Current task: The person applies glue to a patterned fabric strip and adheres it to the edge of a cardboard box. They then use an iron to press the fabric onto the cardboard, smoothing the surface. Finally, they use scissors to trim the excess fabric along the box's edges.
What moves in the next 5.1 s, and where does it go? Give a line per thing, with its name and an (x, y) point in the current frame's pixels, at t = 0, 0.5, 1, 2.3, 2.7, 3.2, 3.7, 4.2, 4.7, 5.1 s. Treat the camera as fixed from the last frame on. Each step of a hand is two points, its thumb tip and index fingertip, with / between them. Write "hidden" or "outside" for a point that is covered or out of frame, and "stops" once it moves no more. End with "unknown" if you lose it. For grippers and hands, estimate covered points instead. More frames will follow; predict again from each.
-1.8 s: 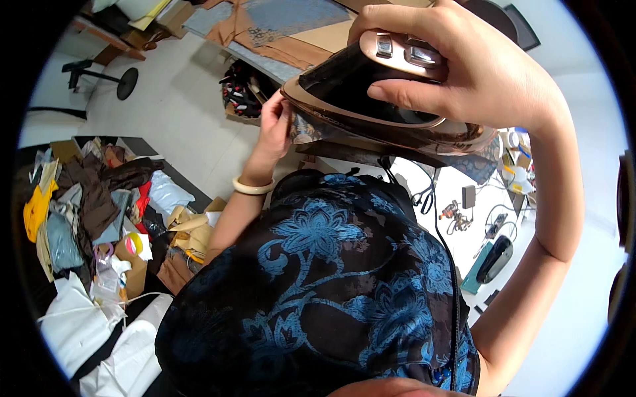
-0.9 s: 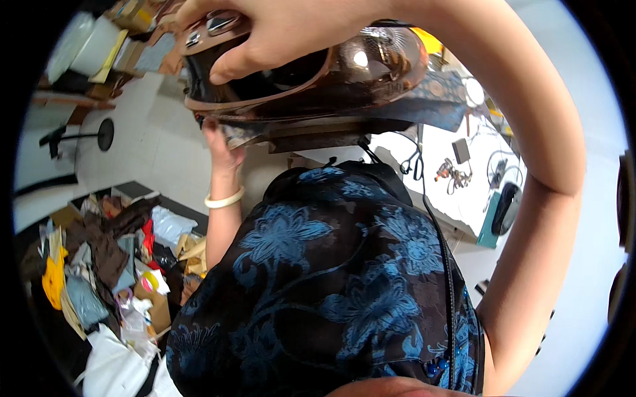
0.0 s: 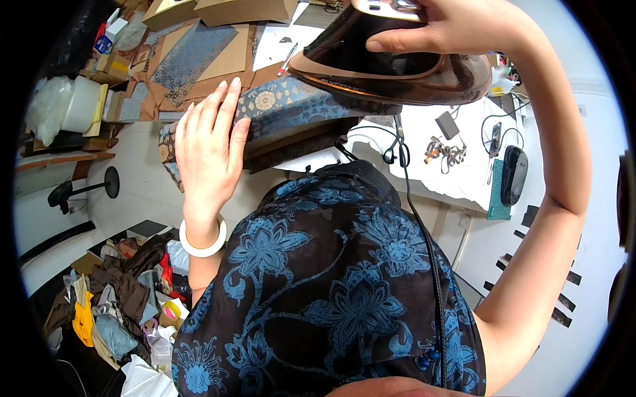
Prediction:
black and bronze iron: (390, 62) (443, 51) (423, 41) (428, 49) (429, 49) (447, 40) (526, 184) (531, 181) (515, 175) (527, 181)
cardboard box with patterned fabric edges: (278, 124) (289, 116) (291, 113) (301, 114) (301, 118) (296, 112) (358, 120) (372, 132) (361, 134) (280, 125)
left hand: (244, 117)/(238, 82) (262, 112)/(260, 77) (281, 100)/(284, 73) (280, 101)/(285, 74) (285, 108)/(289, 80) (283, 108)/(286, 78) (340, 102)/(358, 56) (340, 95)/(359, 63) (334, 121)/(341, 68) (199, 154)/(174, 114)
right hand: (375, 46)/(378, 19) (459, 39)/(447, 9) (406, 10)/outside (427, 35)/(417, 10) (421, 34)/(423, 12) (454, 25)/(459, 5) (543, 192)/(540, 199) (542, 182)/(543, 187) (523, 162)/(531, 166) (391, 141)/(388, 99)

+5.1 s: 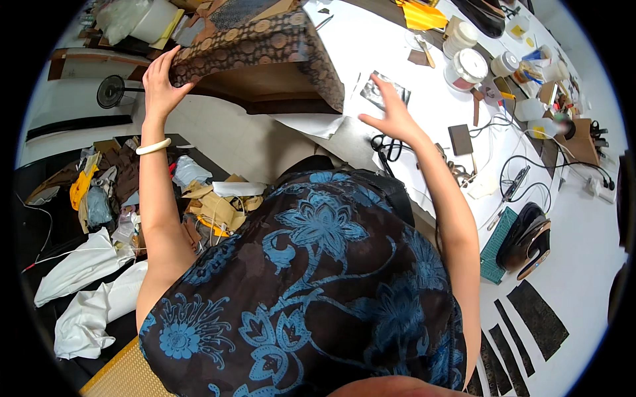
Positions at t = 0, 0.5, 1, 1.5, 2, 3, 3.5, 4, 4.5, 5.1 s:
cardboard box with patterned fabric edges: (260, 71) (273, 58) (237, 52) (244, 62) (282, 37) (286, 62) (286, 61) (290, 53) stops
large black scissors: (388, 141) (388, 141) (388, 141) (388, 141) (388, 141) (400, 125) (425, 96) (349, 64) (342, 54) (336, 48)
left hand: (191, 76)/(178, 45) (225, 76)/(220, 66) (155, 23)/(170, 0) (170, 35)/(170, 19) outside (272, 47)/(284, 27) (319, 40)/(340, 8) (328, 20)/outside (306, 4)/outside (300, 0)/outside
right hand: (364, 117)/(376, 76) (330, 80)/(345, 60) (346, 41)/(351, 31) (344, 54)/(324, 72) (337, 37)/(321, 38) (386, 143)/(400, 145) (406, 122)/(425, 121) (353, 98)/(340, 92) (348, 85)/(332, 78) (339, 76)/(323, 71)

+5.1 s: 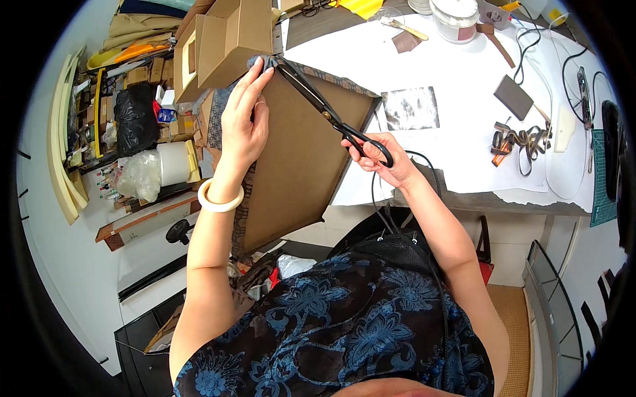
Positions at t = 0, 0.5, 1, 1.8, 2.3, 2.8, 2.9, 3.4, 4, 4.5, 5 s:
cardboard box with patterned fabric edges: (295, 157) (291, 160) (286, 163) (283, 166) (281, 168) (278, 171) (277, 171) (274, 174) (272, 176) (267, 178) (265, 181)
large black scissors: (336, 122) (327, 126) (318, 132) (313, 137) (308, 139) (303, 141) (303, 141) (297, 150) (300, 154) (367, 136) (302, 145)
left hand: (255, 99)/(271, 71) (250, 100)/(264, 73) (247, 103)/(259, 75) unknown
right hand: (365, 142)/(346, 145) (355, 147)/(338, 149) (349, 151)/(333, 151) (342, 157)/(329, 152) (340, 156)/(326, 155) (337, 160)/(324, 156) (337, 160)/(324, 156) (333, 163)/(320, 161) (338, 165)/(323, 161) (379, 162)/(383, 143) (331, 173)/(338, 146)

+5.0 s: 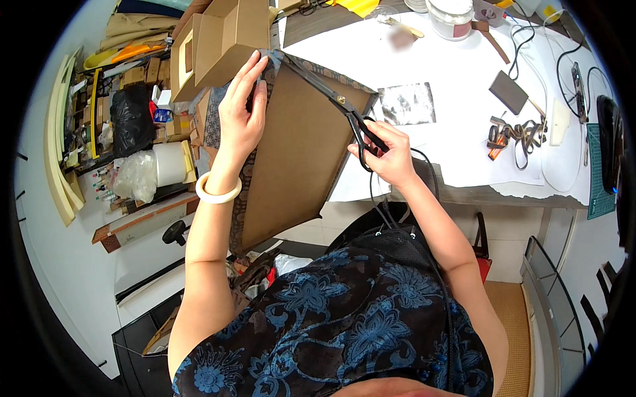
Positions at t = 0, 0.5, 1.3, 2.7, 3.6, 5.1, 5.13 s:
cardboard box with patterned fabric edges: (292, 151) (291, 153) (290, 157) (266, 149) (264, 163) (255, 189) (256, 189)
large black scissors: (345, 106) (339, 108) (336, 103) (427, 93) (313, 53) (310, 161) (308, 159)
left hand: (262, 84)/(267, 59) (261, 84)/(265, 60) (262, 86)/(266, 61) (220, 140)/(207, 122) (261, 222)/(244, 214) (215, 116)/(215, 105) (215, 116)/(215, 105)
right hand: (352, 148)/(358, 123) (344, 151)/(354, 126) (343, 145)/(354, 122) (409, 119)/(417, 120) (305, 112)/(314, 82) (345, 189)/(322, 191) (344, 188)/(321, 190)

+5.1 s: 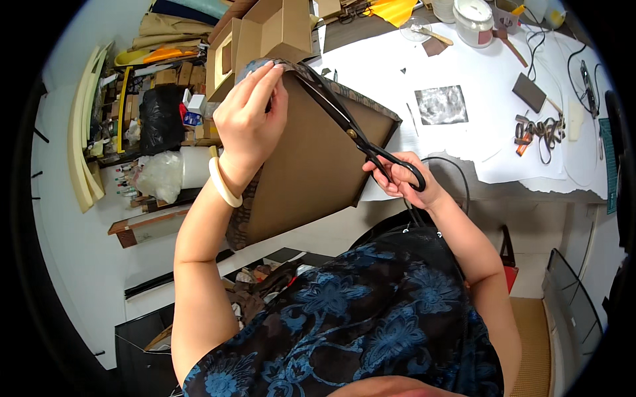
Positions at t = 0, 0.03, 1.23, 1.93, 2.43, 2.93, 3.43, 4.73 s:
cardboard box with patterned fabric edges: (306, 154) (306, 154) (308, 151) (304, 156) (296, 166) (292, 167) (290, 167) (255, 143)
large black scissors: (358, 138) (356, 136) (342, 129) (372, 137) (368, 140) (363, 140) (364, 137) outside
left hand: (275, 80)/(279, 67) (275, 80)/(279, 67) (269, 79)/(272, 68) (268, 79)/(277, 85) (288, 77)/(301, 92) (293, 78)/(306, 90) (291, 77)/(304, 89) (163, 226)/(158, 212)
right hand: (391, 164)/(366, 170) (390, 163)/(365, 170) (375, 158)/(355, 163) (376, 193)/(381, 164) (354, 204)/(377, 174) (350, 198)/(369, 172) (350, 195)/(365, 172) (359, 16)/(372, 17)

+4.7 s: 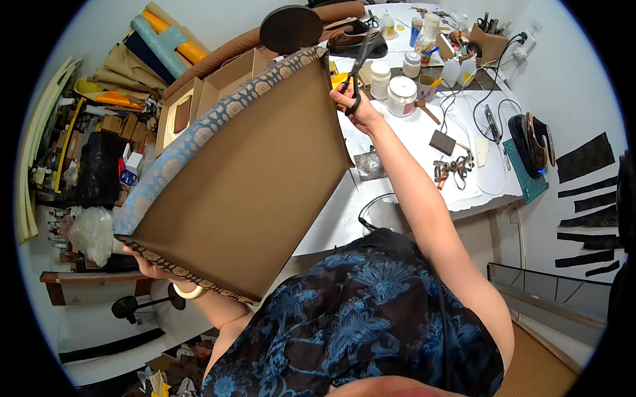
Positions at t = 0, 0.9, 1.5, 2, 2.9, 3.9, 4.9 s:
cardboard box with patterned fabric edges: (248, 179) (259, 139) (251, 168) (261, 176) (258, 148) (266, 147) (218, 147)
large black scissors: (358, 67) (249, 39) outside (389, 88) (289, 138) (270, 136) (309, 99)
left hand: (131, 256)/(133, 235) (187, 203)/(197, 182) (220, 159)/(218, 163) (180, 214)/(187, 201) (179, 243)/(182, 213) (186, 238)/(195, 202) (182, 278)/(173, 244)
right hand: (331, 92)/(337, 94) (266, 93)/(257, 52) (306, 76)/(324, 44) (405, 157)/(381, 131) (323, 193)/(292, 188) (299, 192)/(278, 192) (301, 160)/(321, 140)

